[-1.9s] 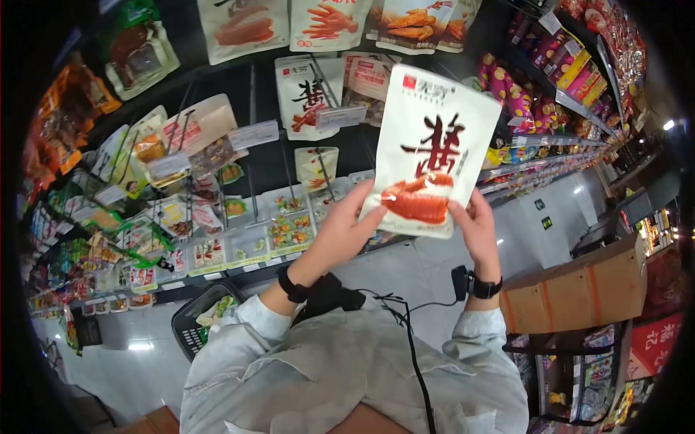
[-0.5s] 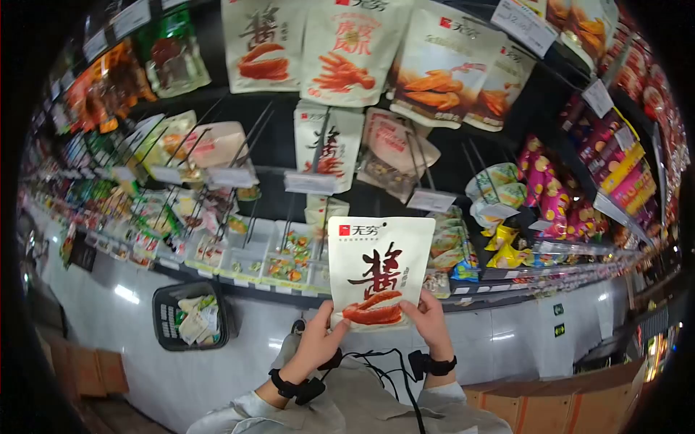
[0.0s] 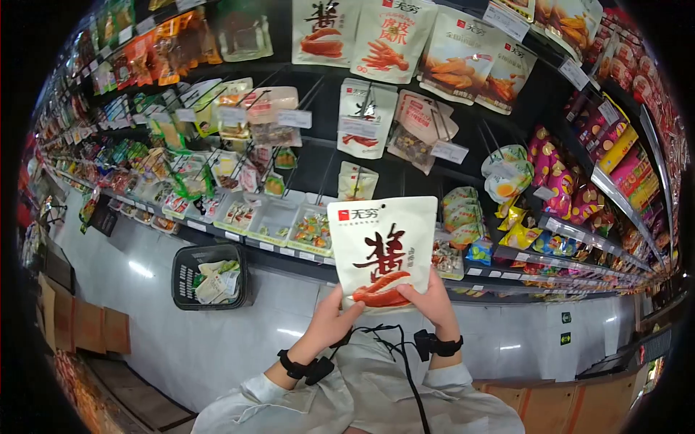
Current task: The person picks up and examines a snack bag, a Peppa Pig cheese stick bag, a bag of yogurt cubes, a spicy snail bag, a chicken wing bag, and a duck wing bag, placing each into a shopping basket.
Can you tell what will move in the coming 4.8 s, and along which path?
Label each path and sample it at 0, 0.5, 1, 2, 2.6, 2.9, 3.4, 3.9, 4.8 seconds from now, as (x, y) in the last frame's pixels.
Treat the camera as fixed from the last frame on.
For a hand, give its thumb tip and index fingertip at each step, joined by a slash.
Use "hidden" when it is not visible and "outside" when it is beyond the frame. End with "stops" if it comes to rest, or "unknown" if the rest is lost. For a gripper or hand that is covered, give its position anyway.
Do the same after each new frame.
white duck wing snack bag: (382, 253) (342, 322) (418, 342) (483, 347) (432, 322) (403, 319) (331, 315) (311, 313) (362, 332)
left hand: (361, 304)/(358, 284) (327, 356)/(328, 343) (395, 374)/(389, 358) (465, 376)/(459, 360) (415, 351)/(409, 339) (386, 348)/(382, 333) (312, 346)/(315, 331) (295, 341)/(298, 328) (345, 362)/(343, 346)
right hand: (400, 286)/(403, 267) (361, 359)/(365, 341) (425, 377)/(425, 358) (481, 372)/(479, 359) (449, 351)/(445, 340) (423, 349)/(421, 337) (359, 349)/(362, 334) (336, 346)/(339, 328) (383, 359)/(382, 345)

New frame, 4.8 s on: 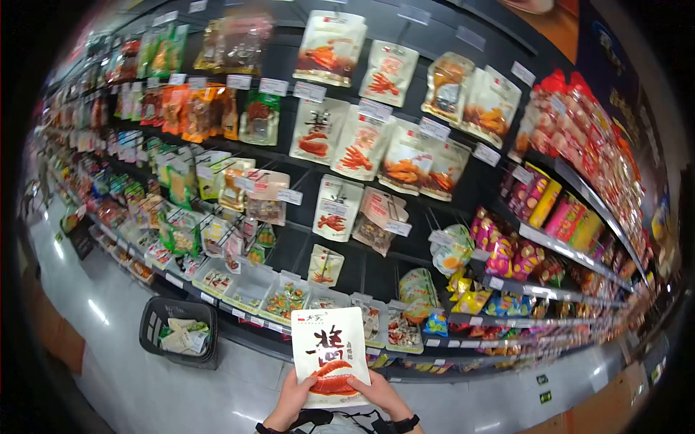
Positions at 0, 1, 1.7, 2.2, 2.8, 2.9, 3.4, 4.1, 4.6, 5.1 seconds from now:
white duck wing snack bag: (330, 356) (316, 377) (315, 373) (302, 372) (315, 378) (318, 379) (320, 358) (291, 184) (323, 137) (326, 138)
left hand: (315, 379)/(313, 368) (306, 401)/(302, 391) (297, 396)/(296, 385) (286, 398)/(284, 386) (302, 400)/(297, 389) (305, 401)/(300, 390) (302, 397)/(296, 369) (242, 212)/(247, 200) (270, 163)/(276, 153) (271, 160)/(279, 152)
right hand: (348, 379)/(347, 372) (340, 402)/(338, 394) (331, 398)/(332, 395) (322, 397)/(322, 394) (336, 401)/(333, 397) (338, 401)/(335, 397) (341, 388)/(337, 378) (285, 213)/(299, 197) (308, 166)/(329, 151) (310, 168)/(333, 156)

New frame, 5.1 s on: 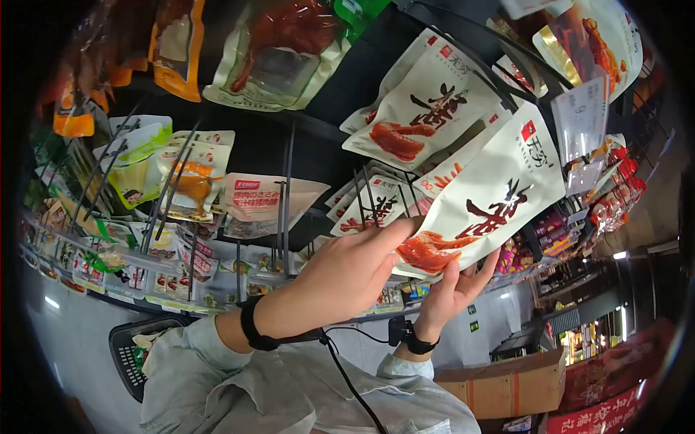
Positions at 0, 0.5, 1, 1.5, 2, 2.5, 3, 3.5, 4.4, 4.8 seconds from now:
white duck wing snack bag: (491, 201) (507, 202) (499, 196) (500, 193) (505, 196) (497, 187) (454, 157) (393, 164) hidden hidden
left hand: (393, 260)/(405, 228) (404, 254)/(414, 227) (401, 264)/(410, 232) (407, 265)/(418, 235) (415, 266)/(427, 235) (404, 259)/(415, 228) (367, 270)/(385, 224) (241, 359)/(248, 343) outside outside
right hand: (454, 263)/(494, 248) (465, 260)/(505, 248) (470, 262)/(507, 244) (471, 259)/(503, 241) (476, 255)/(506, 236) (470, 251)/(501, 232) (429, 208)/(452, 186) (424, 236)/(439, 212) (377, 389)/(372, 384) (341, 419)/(334, 415)

